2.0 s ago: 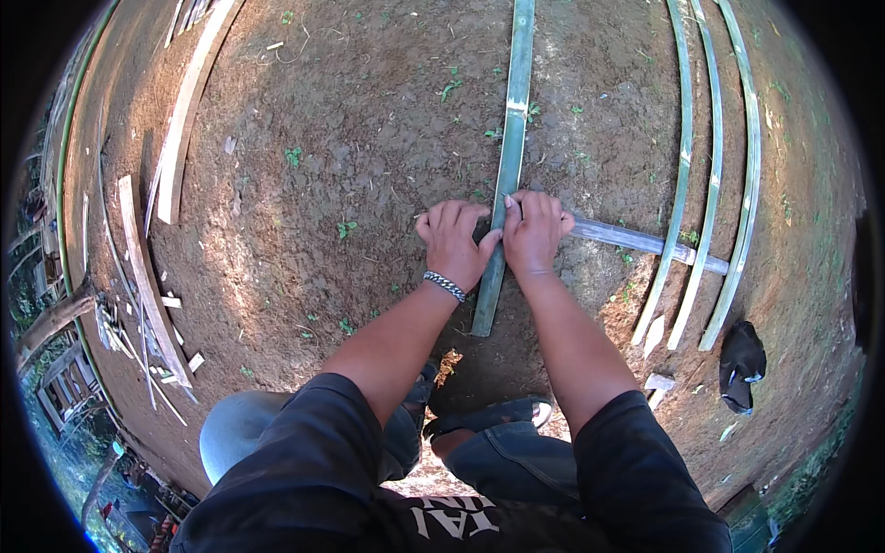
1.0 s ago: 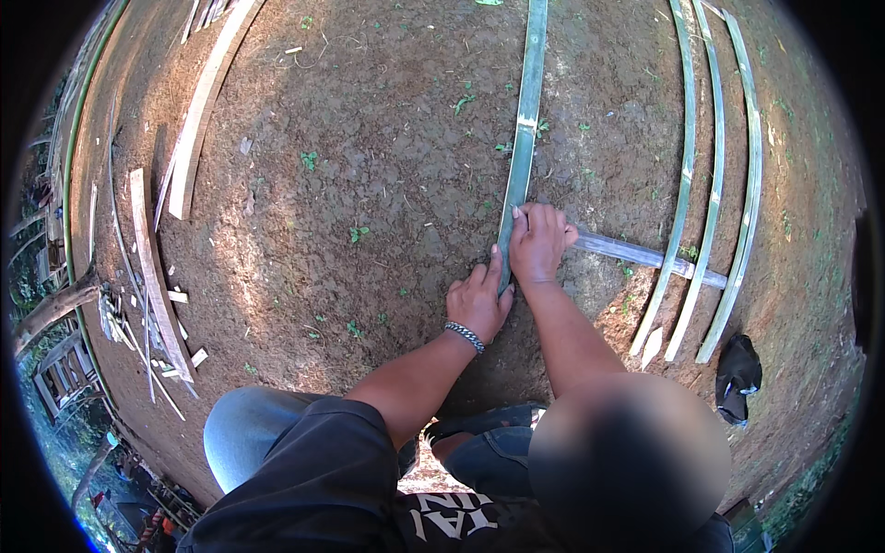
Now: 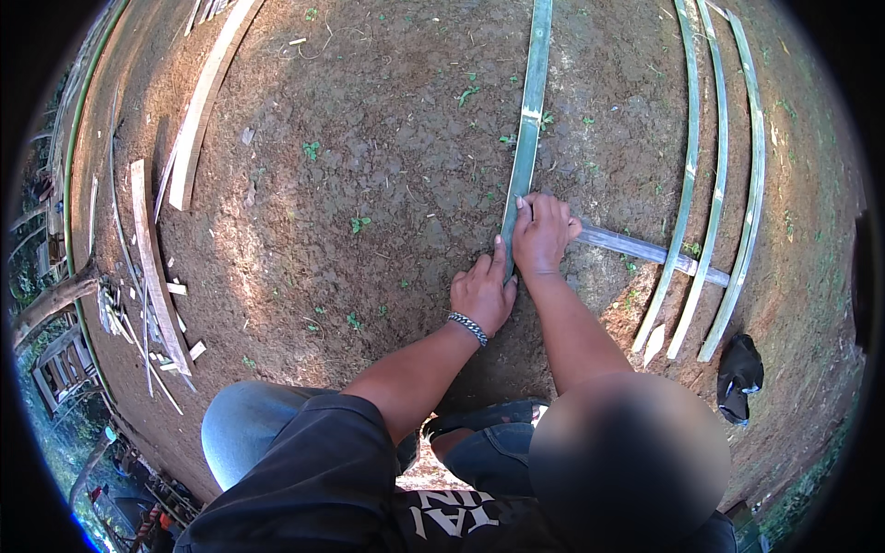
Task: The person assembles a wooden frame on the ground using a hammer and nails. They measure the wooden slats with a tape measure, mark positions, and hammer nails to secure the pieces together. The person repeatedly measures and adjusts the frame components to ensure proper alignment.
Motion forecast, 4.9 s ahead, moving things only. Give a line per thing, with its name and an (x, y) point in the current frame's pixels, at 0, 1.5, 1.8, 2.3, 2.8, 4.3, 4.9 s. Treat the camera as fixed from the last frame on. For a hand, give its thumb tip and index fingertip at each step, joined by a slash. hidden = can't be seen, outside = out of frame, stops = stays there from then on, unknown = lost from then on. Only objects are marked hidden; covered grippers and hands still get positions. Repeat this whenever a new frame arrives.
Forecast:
green tape measure: hidden hidden hidden hidden (589, 362) (536, 216) (533, 205)
left hand: (511, 284)/(497, 239) (499, 230)/(524, 175) (500, 232)/(520, 183) (501, 233)/(515, 182) (495, 229)/(511, 178) (505, 228)/(532, 170) (505, 229)/(527, 183)
right hand: (520, 203)/(524, 205) (517, 207)/(521, 205) (519, 211)/(523, 210) (522, 221)/(529, 218) (524, 367)/(538, 336) (528, 235)/(535, 189) (526, 224)/(536, 183)

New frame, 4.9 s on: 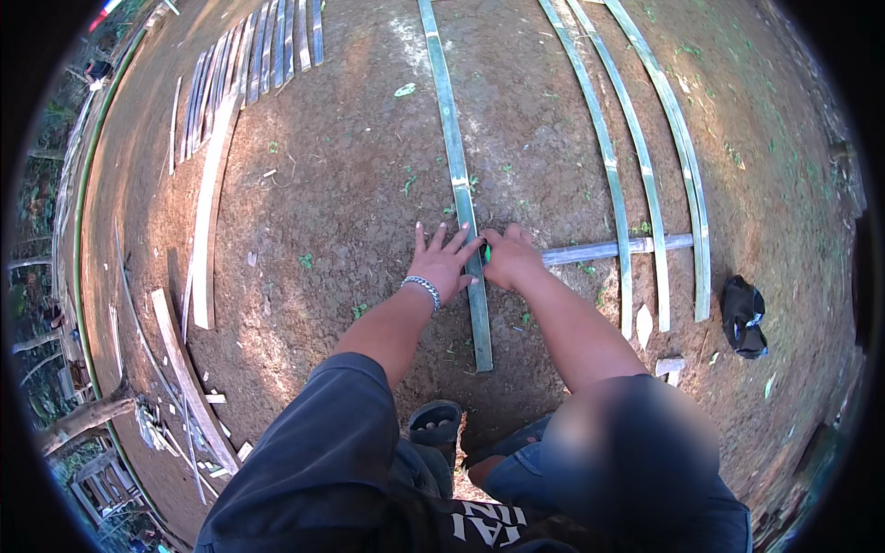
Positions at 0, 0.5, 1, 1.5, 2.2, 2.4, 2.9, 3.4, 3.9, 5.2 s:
green tape measure: (488, 253) (546, 284) (684, 420) (616, 346) (486, 160) (487, 164) (500, 317) stops
right hand: (488, 271)/(487, 234) (550, 304)/(547, 264) (675, 434)/(685, 407) (605, 349)/(603, 326) (468, 134)/(472, 146) (468, 139)/(471, 149) (486, 316)/(507, 287) (483, 315)/(502, 290) (484, 316)/(504, 292) (482, 315)/(506, 276)

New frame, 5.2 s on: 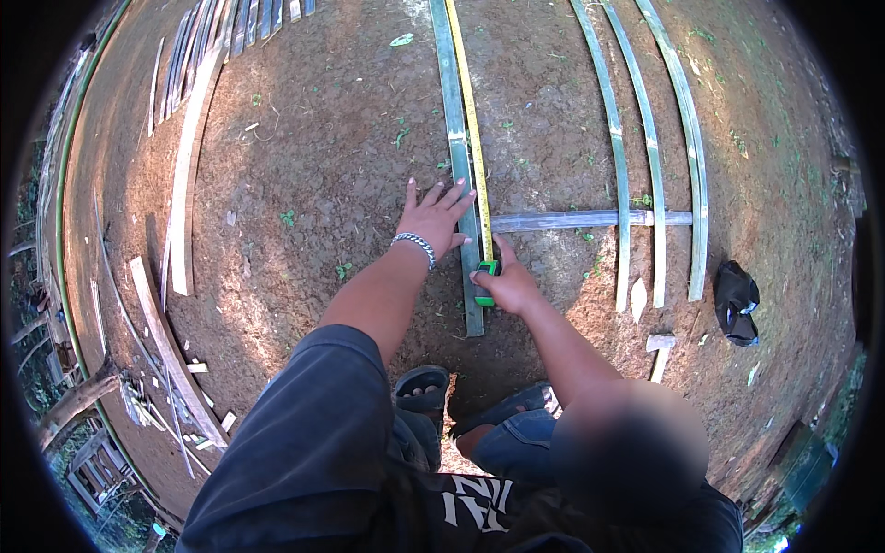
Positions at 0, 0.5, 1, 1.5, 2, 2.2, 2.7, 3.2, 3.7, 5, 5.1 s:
green tape measure: (487, 281) (486, 282) (485, 280) (485, 280) (488, 279) (485, 282) (490, 281) (551, 246) hidden hidden hidden
right hand: (474, 278)/(500, 237) (473, 277)/(501, 226) (472, 278)/(500, 227) (472, 279)/(500, 228) (475, 282)/(501, 235) (472, 281)/(496, 233) (476, 278)/(495, 240) (538, 252)/(577, 201) (589, 376)/(600, 341) (516, 288)/(515, 286) (516, 290)/(515, 287)

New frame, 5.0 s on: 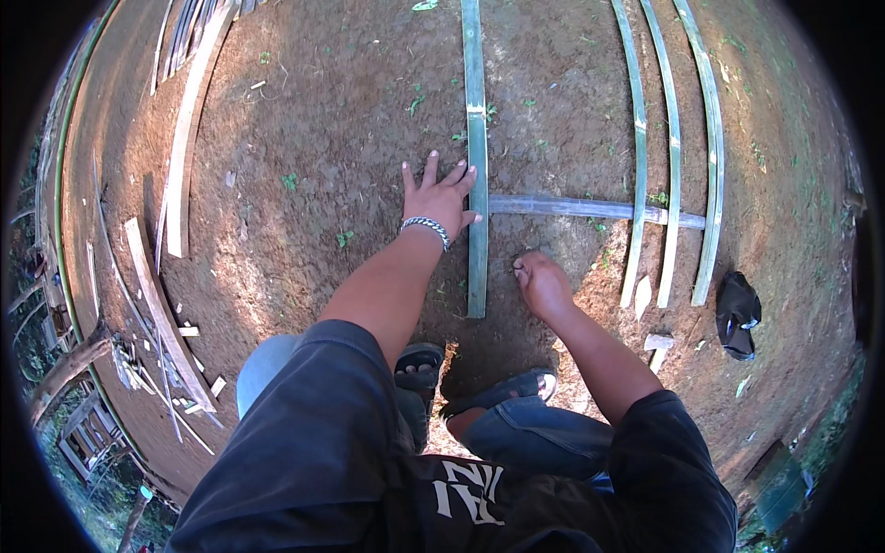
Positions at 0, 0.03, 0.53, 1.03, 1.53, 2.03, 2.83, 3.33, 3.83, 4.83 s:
right hand: (521, 271)/(520, 268) (521, 272)/(520, 269) (521, 278)/(518, 273) (519, 245)/(513, 237) (490, 219)/(484, 200) (490, 217)/(488, 204) (507, 218)/(485, 201) (490, 211)/(489, 205) (484, 207)/(483, 201) (483, 215)/(487, 214)

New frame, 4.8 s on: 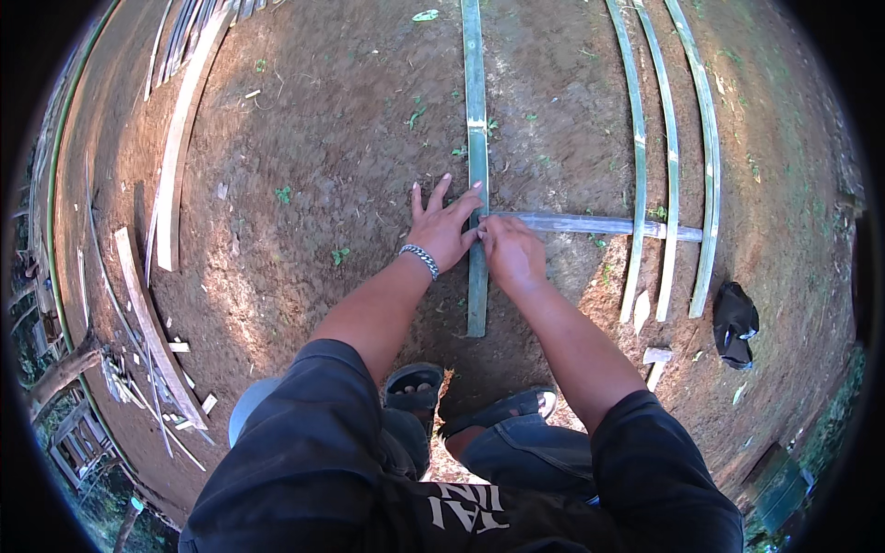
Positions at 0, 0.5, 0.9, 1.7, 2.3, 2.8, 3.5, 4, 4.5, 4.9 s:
wooden-handled hammer: (657, 366) (657, 366) (657, 366) (657, 366) (657, 366) (657, 366) (657, 366) (652, 376) (655, 383) (548, 285)
small nail: (480, 231) (517, 259) (482, 223) (475, 224) (473, 221) (477, 222) (478, 226) (476, 225) (474, 225) (481, 225)
left hand: (473, 232)/(476, 204) (477, 233)/(471, 207) (474, 233)/(475, 207) (470, 230)/(475, 209) (470, 227)/(476, 203) (471, 230)/(473, 219) stops
right hand: (485, 232)/(489, 231) (513, 262)/(517, 255) (487, 227)/(489, 221) (485, 225)/(482, 223) (483, 226)/(479, 222) (485, 227)/(485, 225) (554, 296)/(559, 281) (631, 401)/(651, 390) (640, 411)/(654, 398) (566, 333)/(565, 304)

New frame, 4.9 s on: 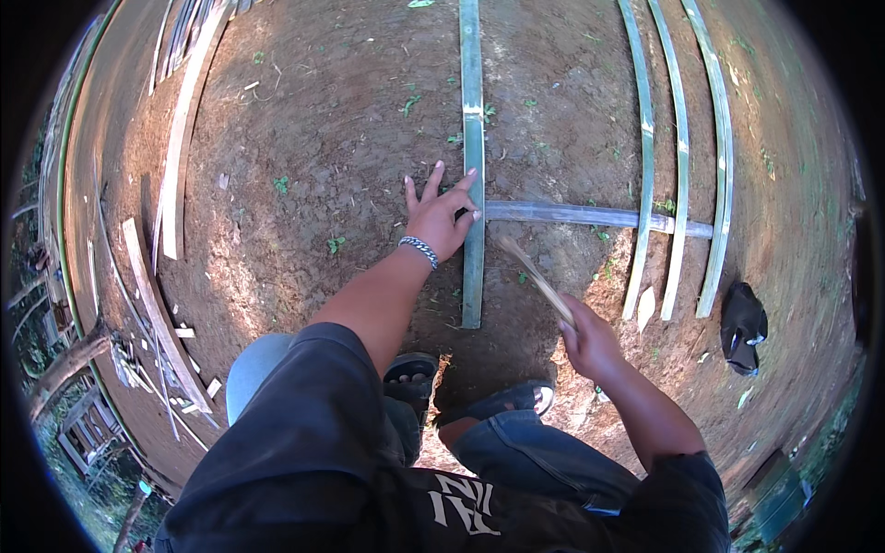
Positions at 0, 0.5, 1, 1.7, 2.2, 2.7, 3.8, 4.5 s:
wooden-handled hammer: (536, 279) (499, 244) (503, 241) (504, 246) (510, 239) (506, 241) (468, 123) (489, 256)
left hand: (472, 217)/(468, 215) (466, 219)/(467, 214) (468, 218)/(469, 212) (470, 220)/(471, 213) (473, 219)/(472, 212) (475, 218)/(470, 214) (483, 249)/(488, 166) unknown
right hand: (562, 328)/(562, 298) (545, 288)/(541, 258) (546, 287)/(543, 256) (544, 285)/(542, 256) (547, 285)/(545, 254) (544, 284)/(546, 255) (487, 196)/(523, 164) (535, 289)/(538, 263)

